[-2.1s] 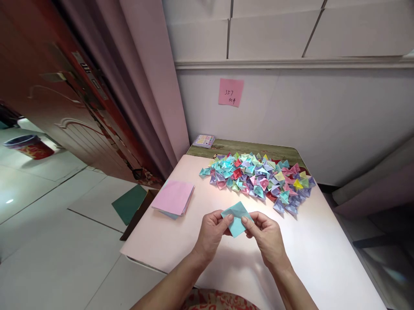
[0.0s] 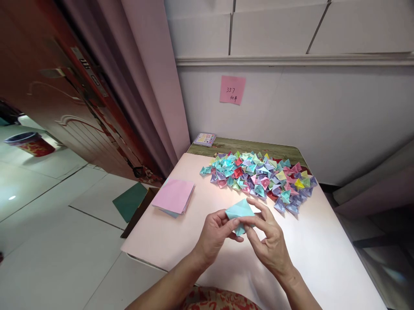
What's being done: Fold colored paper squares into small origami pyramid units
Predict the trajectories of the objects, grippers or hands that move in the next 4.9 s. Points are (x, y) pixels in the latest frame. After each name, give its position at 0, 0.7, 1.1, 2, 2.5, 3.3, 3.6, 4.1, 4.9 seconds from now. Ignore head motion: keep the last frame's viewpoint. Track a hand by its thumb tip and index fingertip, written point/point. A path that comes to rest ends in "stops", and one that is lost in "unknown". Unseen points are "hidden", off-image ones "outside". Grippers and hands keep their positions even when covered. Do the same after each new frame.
light teal origami paper: (240, 214) (241, 223) (238, 230) (237, 214) (240, 222) (243, 222) (243, 223) (249, 231) (242, 222)
left hand: (240, 219)/(244, 218) (241, 221)/(236, 210) (241, 217)/(237, 224) (237, 213)/(237, 219) (237, 216)/(239, 221) (239, 215)/(243, 215) (240, 216)/(243, 211) (245, 238)/(255, 218) (242, 229)/(243, 216)
right hand: (247, 225)/(238, 219) (244, 222)/(243, 226) (240, 224)/(241, 232) (246, 222)/(246, 228) (243, 221)/(243, 229) (247, 219)/(243, 229) (246, 222)/(244, 216) (244, 228)/(246, 225) (240, 250)/(238, 225)

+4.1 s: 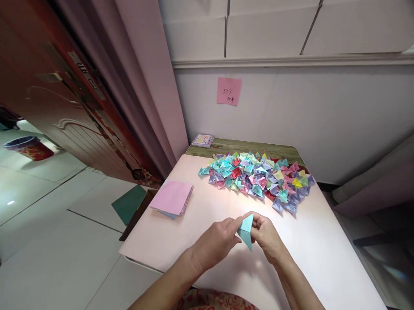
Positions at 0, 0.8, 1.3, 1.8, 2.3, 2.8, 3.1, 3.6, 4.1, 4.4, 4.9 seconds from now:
light teal origami paper: (246, 231) (239, 222) (239, 221) (236, 219) (239, 219) (241, 226) (240, 220) (242, 219) (238, 213) stops
left hand: (242, 239)/(252, 218) (239, 230)/(240, 217) (239, 230)/(240, 221) (239, 227)/(239, 228) (242, 229)/(244, 227) (244, 234)/(245, 234) (243, 227)/(243, 228) (242, 223)/(240, 233) (239, 220)/(239, 230) (238, 218)/(239, 220) (236, 212)/(237, 221)
right hand: (241, 229)/(243, 226) (236, 251)/(234, 226) (240, 235)/(230, 229) (242, 228)/(239, 227) (237, 238)/(235, 234) (237, 239)/(239, 244) (242, 224)/(244, 212) (244, 214)/(245, 221) (242, 215)/(242, 217) (243, 216)/(244, 223) (242, 215)/(242, 221)

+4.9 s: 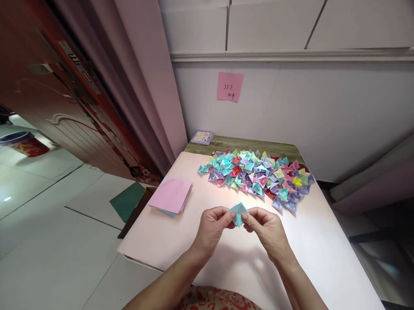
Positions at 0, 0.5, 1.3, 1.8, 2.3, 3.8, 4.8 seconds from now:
left hand: (237, 212)/(237, 221) (243, 219)/(239, 221) (244, 223)/(241, 229) (236, 214)/(234, 217) (243, 217)/(239, 224) (237, 214)/(238, 220) (241, 221)/(241, 212)
right hand: (243, 214)/(242, 221) (245, 214)/(248, 206) (246, 210)/(249, 202) (241, 214)/(243, 219) (244, 213)/(243, 218) (244, 216)/(244, 221) (245, 221)/(244, 211)

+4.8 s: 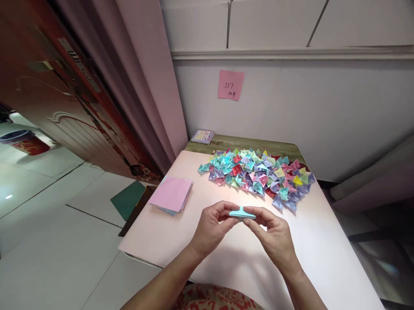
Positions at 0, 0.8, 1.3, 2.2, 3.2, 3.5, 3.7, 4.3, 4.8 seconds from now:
light teal origami paper: (242, 214) (237, 212) (236, 210) (244, 217) (242, 215) (243, 215) (243, 214) (242, 218) (246, 221)
left hand: (242, 219)/(241, 210) (239, 212)/(237, 213) (240, 213)/(242, 208) (237, 225)/(247, 205) (244, 218)/(236, 200) (249, 222)/(246, 218) (248, 219)/(244, 228) (248, 224)/(242, 230) (243, 221)/(244, 216)
right hand: (245, 219)/(244, 209) (246, 215)/(241, 216) (242, 220)/(239, 218) (250, 221)/(243, 211) (246, 217)/(246, 209) (248, 214)/(247, 217) (248, 215)/(247, 212) (247, 213)/(246, 220) (248, 210)/(242, 211)

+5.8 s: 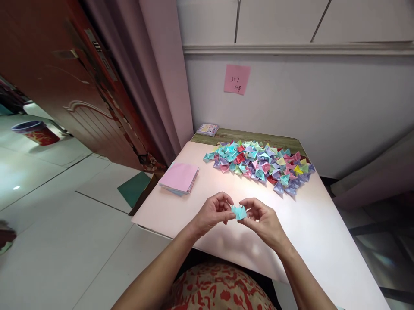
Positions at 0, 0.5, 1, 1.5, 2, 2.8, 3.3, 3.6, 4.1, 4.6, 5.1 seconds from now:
light teal origami paper: (239, 212) (232, 214) (231, 213) (231, 213) (234, 211) (232, 213) (230, 211) (230, 213) (231, 213) (243, 185) (245, 168)
left hand: (238, 216)/(233, 207) (226, 217)/(226, 219) (225, 214)/(227, 215) (226, 216)/(230, 216) (226, 212)/(230, 212) (229, 213)/(232, 215) (228, 213)/(230, 216) (227, 213)/(229, 216) (225, 213)/(229, 215) (219, 210)/(223, 208) (203, 203)/(207, 204)
right hand: (240, 218)/(240, 206) (239, 221)/(236, 216) (237, 216)/(235, 216) (236, 222)/(231, 218) (236, 222)/(232, 221) (237, 216)/(236, 216) (234, 213)/(233, 213) (235, 213)/(233, 215) (236, 217)/(232, 212) (252, 192)/(248, 191) (250, 199)/(248, 202)

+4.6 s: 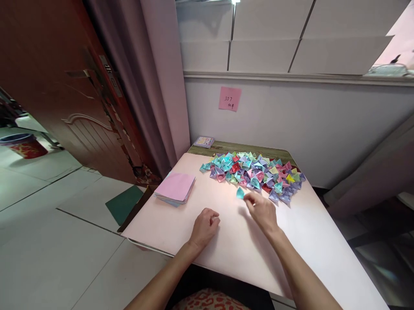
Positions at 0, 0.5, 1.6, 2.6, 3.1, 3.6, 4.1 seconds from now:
light teal origami paper: (240, 194) (241, 177) stops
pink paper square: (175, 186) (175, 186) (175, 183) (210, 194) (227, 210) (228, 203) (229, 203)
left hand: (217, 218)/(220, 217) (201, 211)/(204, 212) (176, 193)/(176, 195) (211, 211)/(216, 211) (218, 224)/(223, 209) (216, 206)/(216, 198) (218, 206)/(222, 207)
right hand: (248, 198)/(245, 198) (247, 207)/(246, 210) (245, 212)/(243, 214) (244, 214)/(250, 198) (248, 224)/(237, 213) (242, 207)/(244, 202) (233, 205)/(240, 195)

